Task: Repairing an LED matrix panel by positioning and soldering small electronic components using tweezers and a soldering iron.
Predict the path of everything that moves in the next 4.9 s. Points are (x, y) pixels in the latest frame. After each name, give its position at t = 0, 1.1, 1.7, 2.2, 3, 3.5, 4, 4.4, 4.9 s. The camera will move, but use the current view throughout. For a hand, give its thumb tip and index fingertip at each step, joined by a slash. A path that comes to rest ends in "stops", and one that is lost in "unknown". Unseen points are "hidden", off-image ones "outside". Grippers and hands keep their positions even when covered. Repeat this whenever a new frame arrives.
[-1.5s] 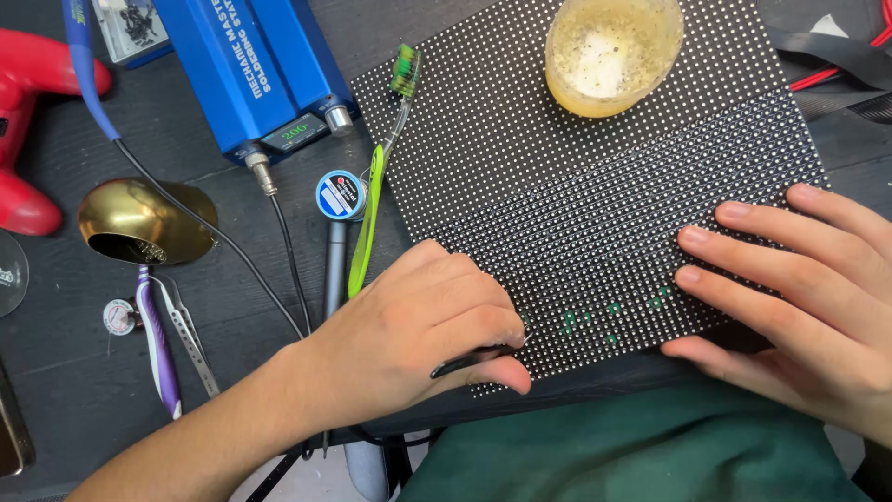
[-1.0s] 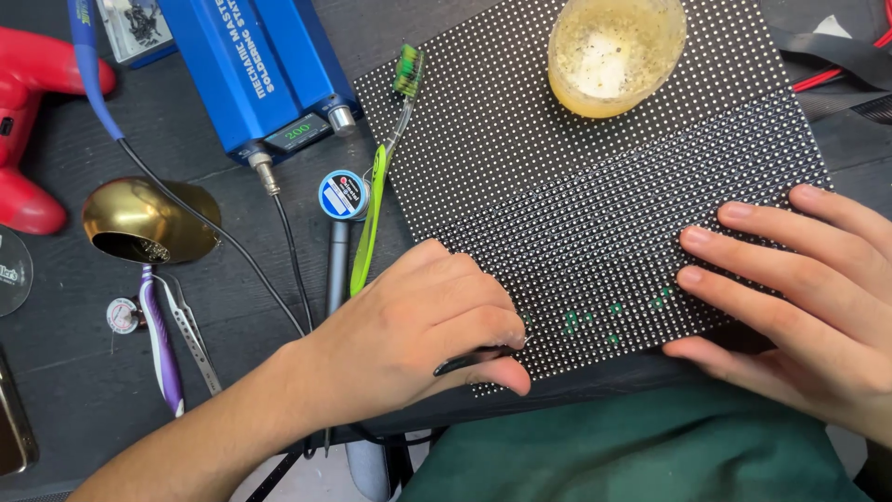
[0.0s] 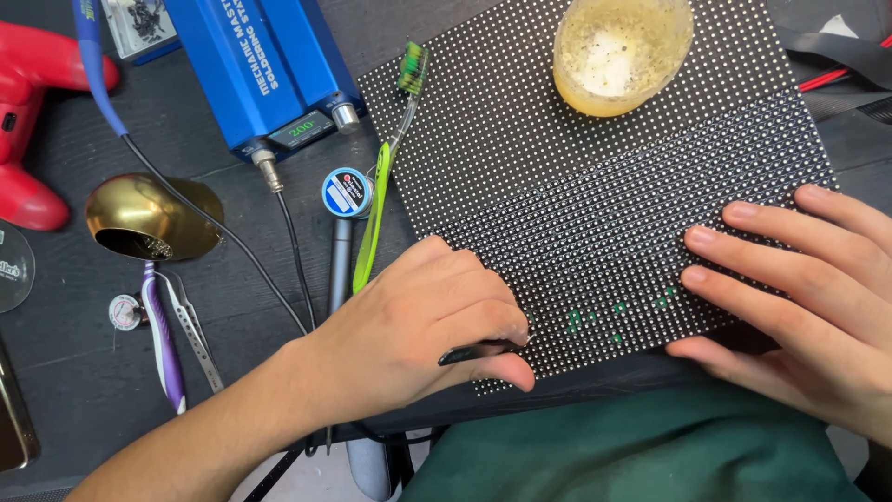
black tweezers: (481, 350) (485, 356) (464, 336) (463, 366) (465, 335) (466, 341) (463, 343) (479, 392) (483, 372)
left hand: (533, 384)/(515, 340) (534, 383)/(515, 339) (521, 372)/(514, 331) (512, 325)/(513, 339) (510, 332)/(511, 335) (513, 343)/(519, 334) (510, 325)/(516, 327) (544, 390)/(499, 360) (545, 391)/(506, 346)

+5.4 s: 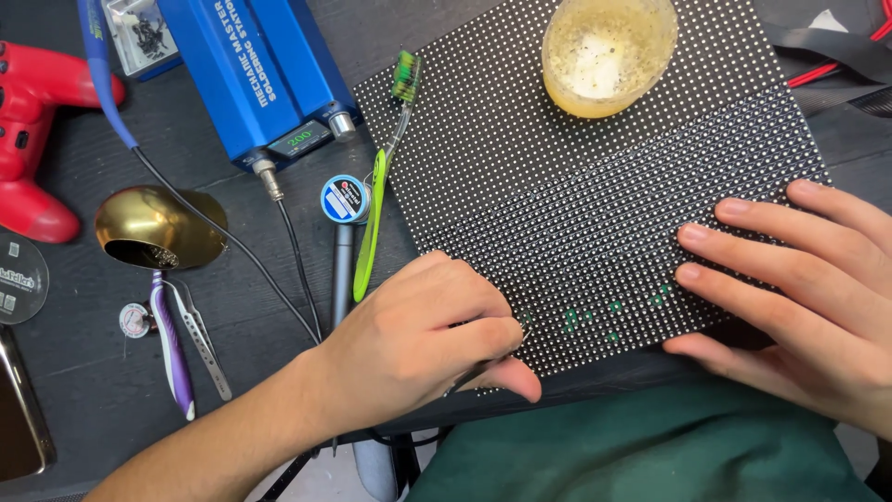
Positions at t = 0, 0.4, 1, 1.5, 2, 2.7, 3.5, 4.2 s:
black tweezers: (478, 368) (477, 365) (484, 360) (450, 340) (430, 430) (422, 438) (419, 431) (416, 428)
left hand: (542, 390)/(504, 346) (539, 384)/(506, 344) (544, 384)/(511, 342) (518, 331)/(512, 313) (516, 380)/(495, 368) (528, 364)/(498, 374) (524, 374)/(503, 371) (527, 378)/(505, 368)

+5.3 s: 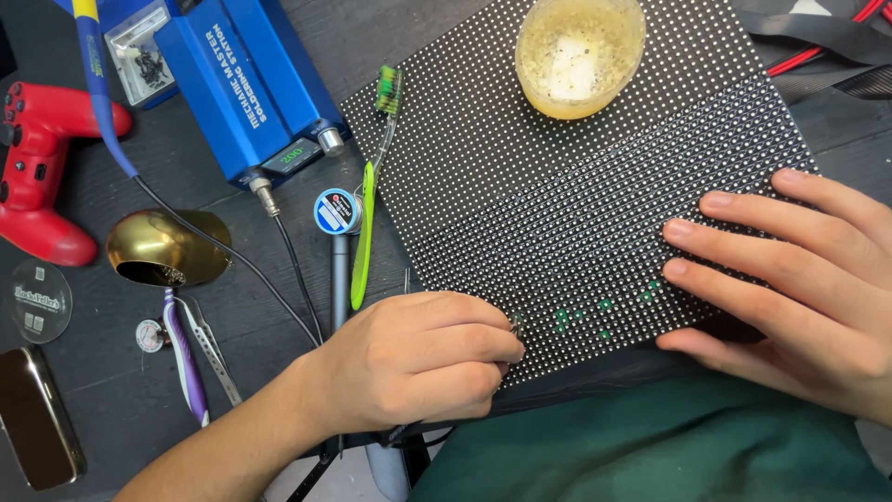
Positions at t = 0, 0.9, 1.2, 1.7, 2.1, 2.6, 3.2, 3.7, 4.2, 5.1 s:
black tweezers: (400, 431) (411, 418) (412, 409) (417, 406) (417, 409) (434, 372) (406, 359) stops
left hand: (502, 380)/(485, 374) (503, 367)/(493, 365) (504, 359)/(488, 364) (504, 358)/(488, 362) (503, 358)/(489, 363) (501, 351)/(470, 360) (434, 342)/(433, 348) (422, 339)/(415, 346) (425, 340)/(417, 343) (423, 341)/(416, 338)
right hand: (659, 335)/(671, 266) (659, 335)/(672, 268) (660, 335)/(672, 268) (660, 336)/(673, 268) (659, 334)/(673, 267) (660, 334)/(673, 268) (641, 337)/(651, 273) (630, 338)/(646, 279) (625, 337)/(642, 278) (622, 339)/(638, 279)

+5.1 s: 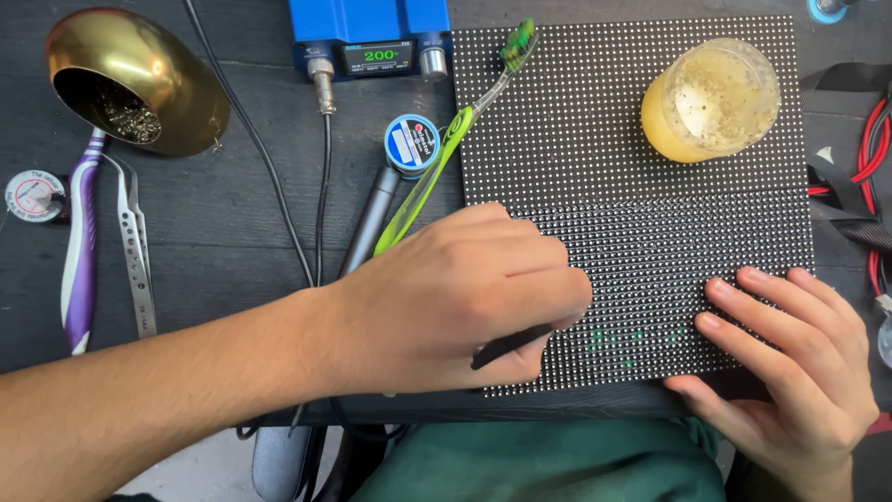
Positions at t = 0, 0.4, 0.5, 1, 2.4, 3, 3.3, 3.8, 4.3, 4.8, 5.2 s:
black tweezers: (519, 340) (518, 348) (518, 345) (519, 347) (510, 368) (515, 360) (516, 361) (517, 350) (519, 347) (518, 359) (518, 356)

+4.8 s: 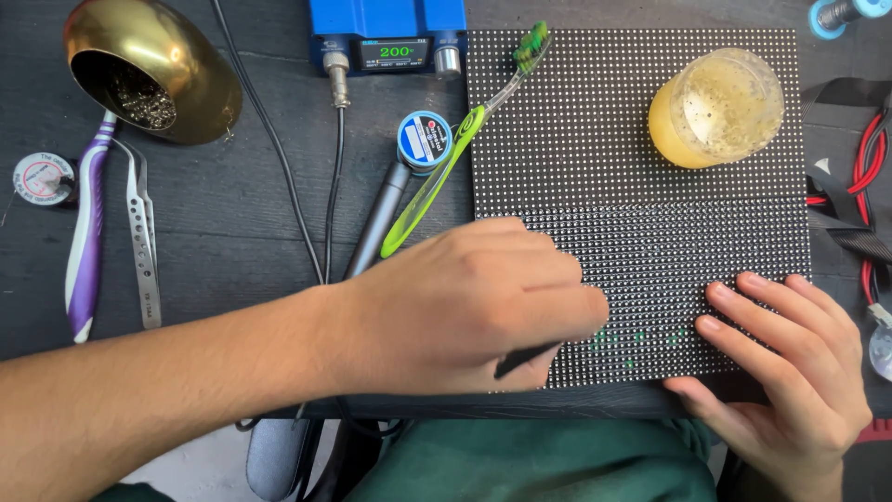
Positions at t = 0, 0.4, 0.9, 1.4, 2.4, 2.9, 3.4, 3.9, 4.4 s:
black tweezers: (531, 353) (531, 350) (529, 358) (516, 394) (513, 413) (503, 413) (513, 394) (522, 372) (524, 371)
left hand: (547, 331)/(561, 325) (545, 328)/(561, 327) (552, 328)/(562, 331) (576, 322)/(565, 350) (603, 332)/(573, 357) (605, 330)/(576, 356) (604, 335)/(586, 347) (582, 324)/(584, 337) (584, 324)/(588, 331)

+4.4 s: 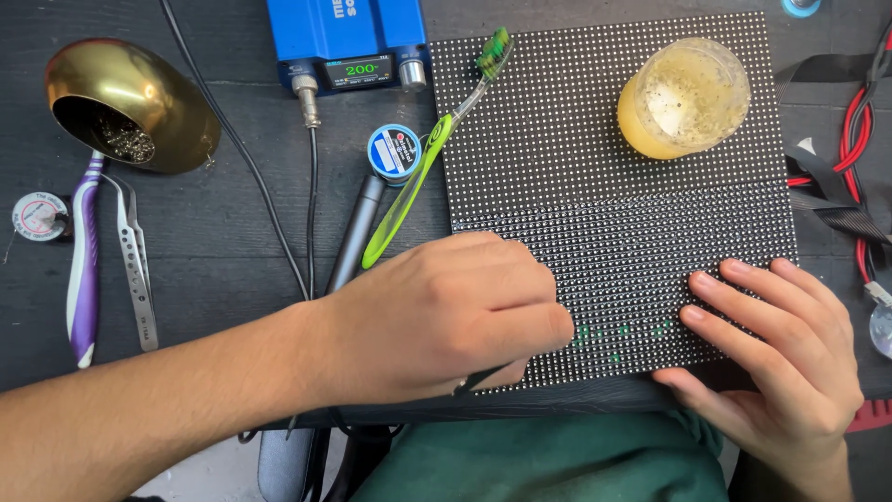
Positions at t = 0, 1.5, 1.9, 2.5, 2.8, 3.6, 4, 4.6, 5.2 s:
black tweezers: (482, 375) (491, 354) (490, 354) (487, 364) (488, 367) (478, 380) (477, 379) (478, 382) (476, 390)
left hand: (539, 325)/(542, 332) (530, 324)/(543, 331) (528, 321)/(541, 329) (526, 319)/(535, 330) (534, 319)/(531, 332) (536, 329)/(545, 341) (535, 329)/(543, 343) (532, 334)/(541, 343) (525, 348)/(532, 351)

